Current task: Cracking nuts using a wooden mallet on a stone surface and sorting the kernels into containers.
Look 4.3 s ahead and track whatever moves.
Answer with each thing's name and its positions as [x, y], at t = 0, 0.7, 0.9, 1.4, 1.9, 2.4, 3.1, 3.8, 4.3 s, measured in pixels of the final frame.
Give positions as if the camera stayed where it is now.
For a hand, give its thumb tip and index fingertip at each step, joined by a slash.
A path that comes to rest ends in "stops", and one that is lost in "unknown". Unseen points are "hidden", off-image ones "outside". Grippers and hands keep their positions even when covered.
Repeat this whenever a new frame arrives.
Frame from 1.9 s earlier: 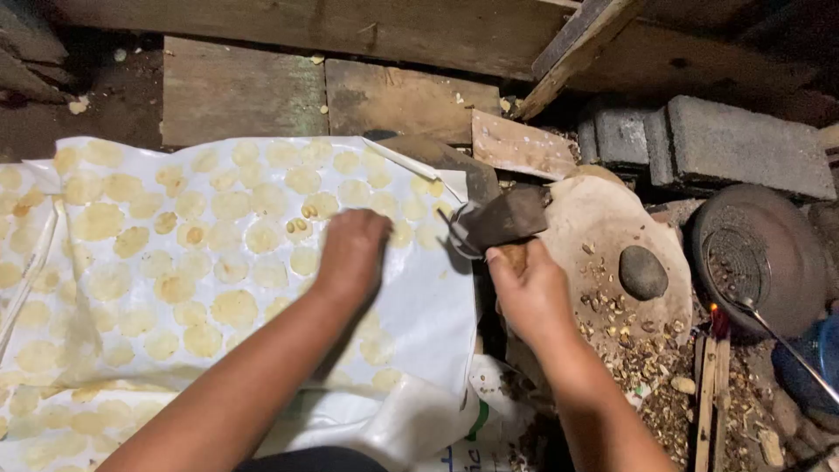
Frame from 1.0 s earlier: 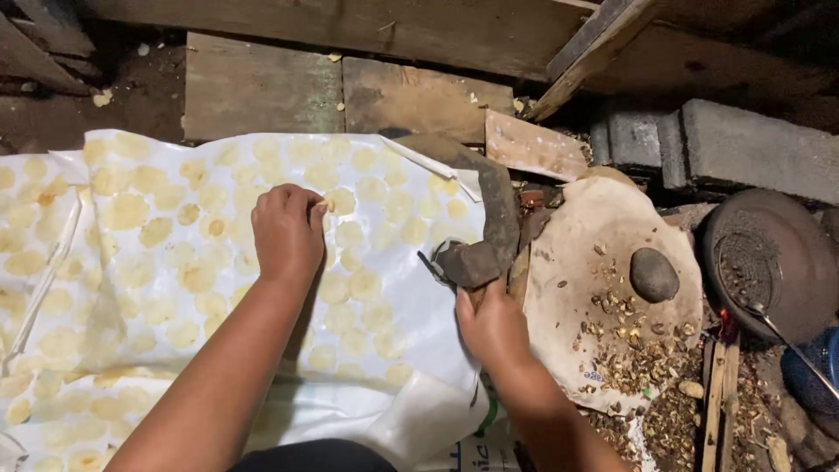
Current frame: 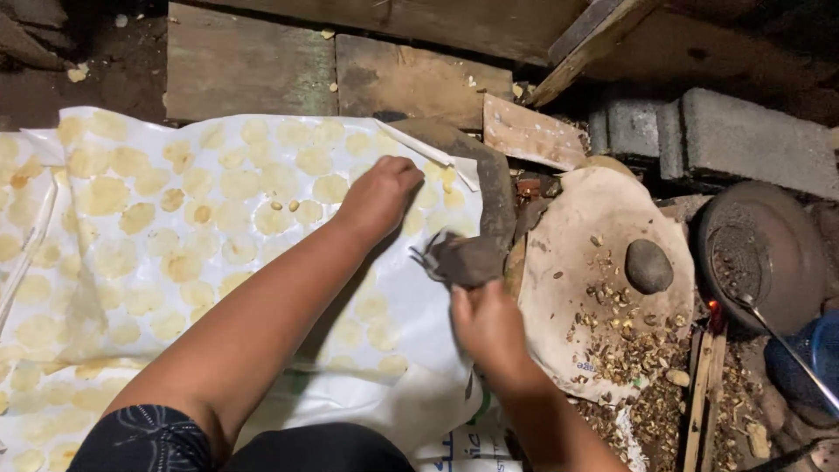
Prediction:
metal hammer with wooden handle: [469, 265] [479, 223] [450, 245] [428, 262] [420, 255] [423, 271] [439, 227] [431, 248] [434, 235]
white plastic sheet with flattened yellow chips: [262, 243] [262, 243] [262, 243] [262, 243] [262, 243] [262, 243] [262, 243] [267, 233] [219, 218]
left hand: [409, 184]/[421, 181] [375, 192]/[377, 179] [390, 252]/[394, 244] [354, 230]/[352, 218] [319, 228]/[330, 212] [324, 222]/[316, 196] [372, 251]/[372, 235] [277, 222]/[237, 180] [303, 232]/[263, 173]
right hand: [448, 295]/[473, 295] [473, 249]/[493, 246] [452, 270]/[474, 256] [428, 283]/[452, 272] [424, 276]/[444, 273] [422, 298]/[446, 295] [426, 260]/[461, 269] [438, 273]/[463, 256] [437, 262]/[465, 250]

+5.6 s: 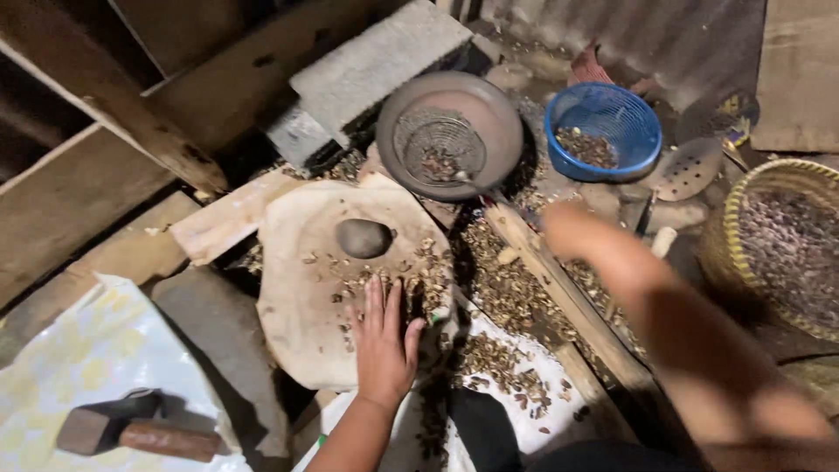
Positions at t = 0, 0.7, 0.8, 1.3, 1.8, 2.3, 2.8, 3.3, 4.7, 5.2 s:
wire strainer with long metal handle: [463, 177] [451, 186] [453, 187] [419, 152] [386, 156] [374, 162] [377, 159] [364, 161] [419, 176] [425, 183]
perforated metal skimmer with wooden handle: [658, 194] [653, 199] [656, 199] [728, 90] [523, 130] [523, 114] [497, 152] [500, 158] [508, 119] [599, 135]
left hand: [422, 321]/[397, 282] [462, 275]/[479, 270] [469, 270]/[485, 264] [429, 254]/[445, 263] [393, 253]/[407, 262] [382, 253]/[395, 262] [380, 254]/[394, 264] [378, 259]/[388, 268] [420, 246]/[425, 259] [373, 330]/[342, 297]
right hand: [555, 241]/[562, 240] [604, 297]/[614, 300] [597, 301]/[611, 300] [647, 222]/[669, 204] [554, 226]/[547, 203] [573, 233]/[572, 196] [560, 250]/[547, 222] [579, 234]/[568, 219] [559, 236]/[550, 202] [604, 277]/[616, 247]

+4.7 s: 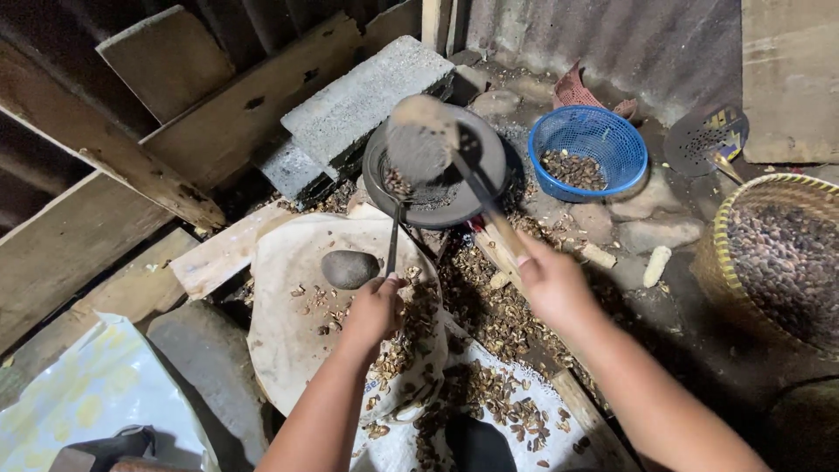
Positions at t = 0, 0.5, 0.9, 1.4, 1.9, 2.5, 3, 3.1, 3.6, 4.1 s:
perforated metal skimmer with wooden handle: [458, 157] [542, 168] [729, 151] [643, 176] [632, 168] [627, 206] [621, 214] [600, 218] [587, 206] [598, 196]
blue plastic basket: [587, 153] [587, 153] [587, 153] [587, 153] [587, 153] [587, 153] [587, 153] [572, 185] [584, 169] [578, 161]
left hand: [397, 276]/[404, 288] [351, 360]/[319, 328] [336, 395]/[312, 363] [326, 390]/[317, 360] [326, 397]/[318, 366] [325, 401]/[318, 369] [323, 401]/[316, 369] [322, 398]/[315, 365] [325, 400]/[318, 365] [319, 390]/[325, 391]
right hand: [524, 265]/[516, 231] [572, 305]/[584, 274] [697, 287]/[714, 252] [640, 233]/[642, 235] [633, 210]/[655, 215] [639, 219]/[644, 226] [689, 203]/[692, 219] [658, 216]/[664, 228] [626, 235]/[624, 243] [638, 244]/[630, 256]

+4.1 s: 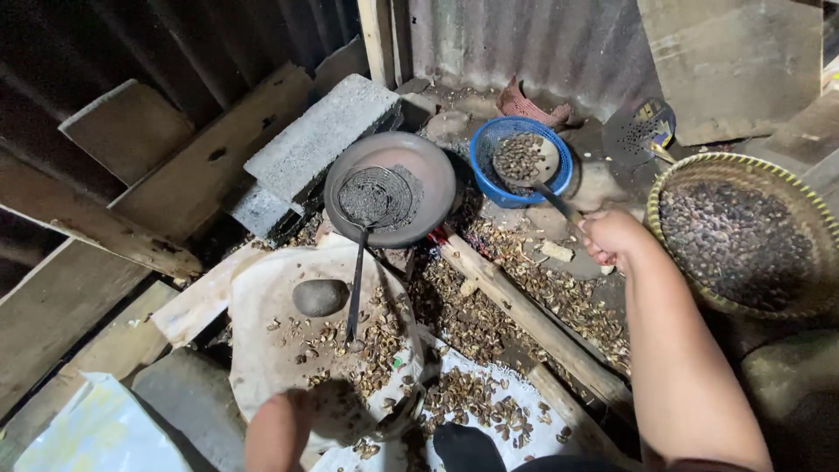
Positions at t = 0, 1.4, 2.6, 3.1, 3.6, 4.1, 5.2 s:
wire strainer with long metal handle: [366, 229] [362, 193] [358, 201] [389, 223] [394, 229] [390, 235] [423, 200]
perforated metal skimmer with wooden handle: [543, 189] [456, 186] [433, 180] [613, 212] [600, 236] stops
blue plastic basket: [520, 160] [537, 155] stops
left hand: [307, 411]/[314, 412] [315, 313]/[344, 319] [302, 315]/[337, 326] [380, 313]/[402, 324] [375, 306]/[397, 318] [359, 320]/[379, 330] [325, 341]/[296, 318]
right hand: [587, 228]/[582, 240] [515, 245]/[497, 233] [492, 261]/[477, 223] [587, 316]/[601, 299] [428, 402]/[432, 408] [412, 329]/[404, 313] [489, 273]/[483, 260]

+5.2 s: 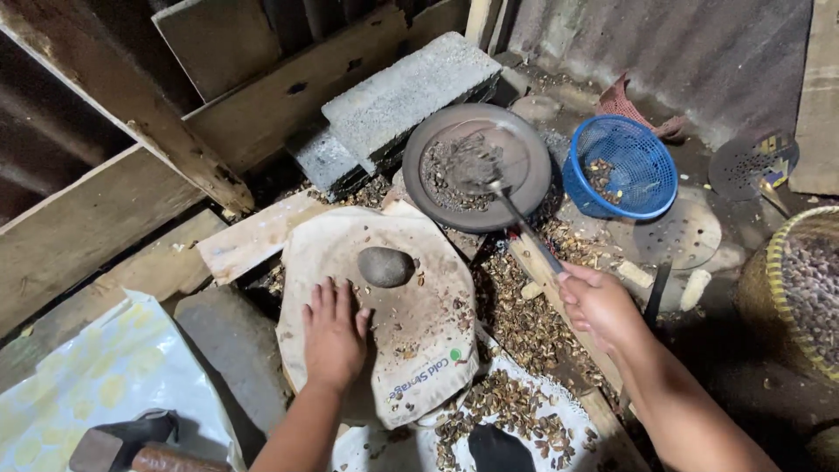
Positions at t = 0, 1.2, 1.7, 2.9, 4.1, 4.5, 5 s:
wire strainer with long metal handle: [497, 187] [492, 155] [497, 183] [505, 192] stops
round grey stone: [385, 266] [385, 266] [385, 266] [385, 266] [376, 262] [419, 286] [383, 308]
left hand: [370, 312]/[344, 282] [512, 426]/[511, 367] [506, 471]/[535, 452] [420, 360]/[432, 337] [362, 304]/[366, 301] [377, 311]/[372, 306] [357, 326]/[352, 313]
right hand: [563, 282]/[553, 266] [588, 270]/[572, 247] [597, 274]/[584, 253] [472, 160]/[473, 165] [379, 296]/[356, 264] [411, 297]/[404, 269] [378, 317]/[369, 289]

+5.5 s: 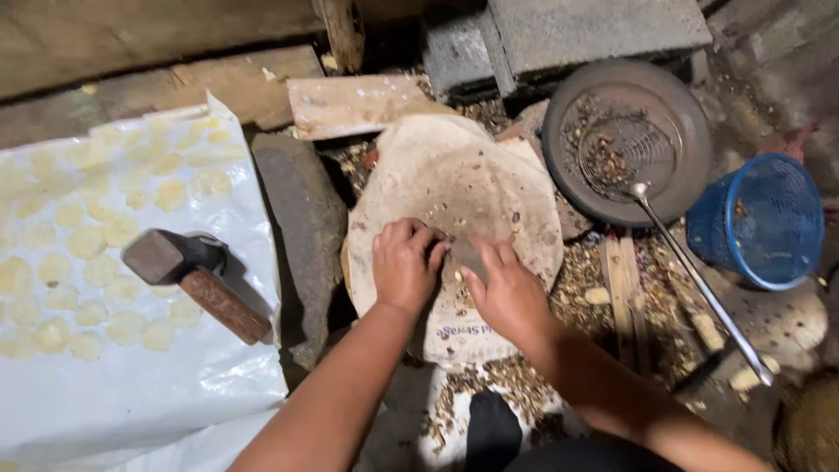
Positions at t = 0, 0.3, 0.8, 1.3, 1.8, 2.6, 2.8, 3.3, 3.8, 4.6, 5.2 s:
round grey stone: [477, 254] [460, 244] [469, 244] [453, 221] [424, 237] [437, 234] [412, 247] [419, 236] [404, 222] [487, 198] [487, 198]
left hand: [448, 245]/[439, 239] [423, 254]/[419, 236] [428, 245]/[424, 240] [409, 243]/[409, 227] [400, 247]/[396, 228] [410, 245]/[403, 236] [388, 252]/[385, 231] [391, 246]/[382, 215] [379, 266]/[361, 225] [381, 265]/[371, 225] [425, 255]/[429, 249]
right hand: [468, 266]/[476, 237] [450, 260]/[444, 228] [457, 257]/[459, 225] [443, 240]/[451, 208] [422, 253]/[417, 218] [432, 252]/[430, 218] [411, 257]/[400, 227] [415, 254]/[410, 227] [400, 248]/[396, 210] [475, 253]/[474, 250] [457, 274]/[467, 283]

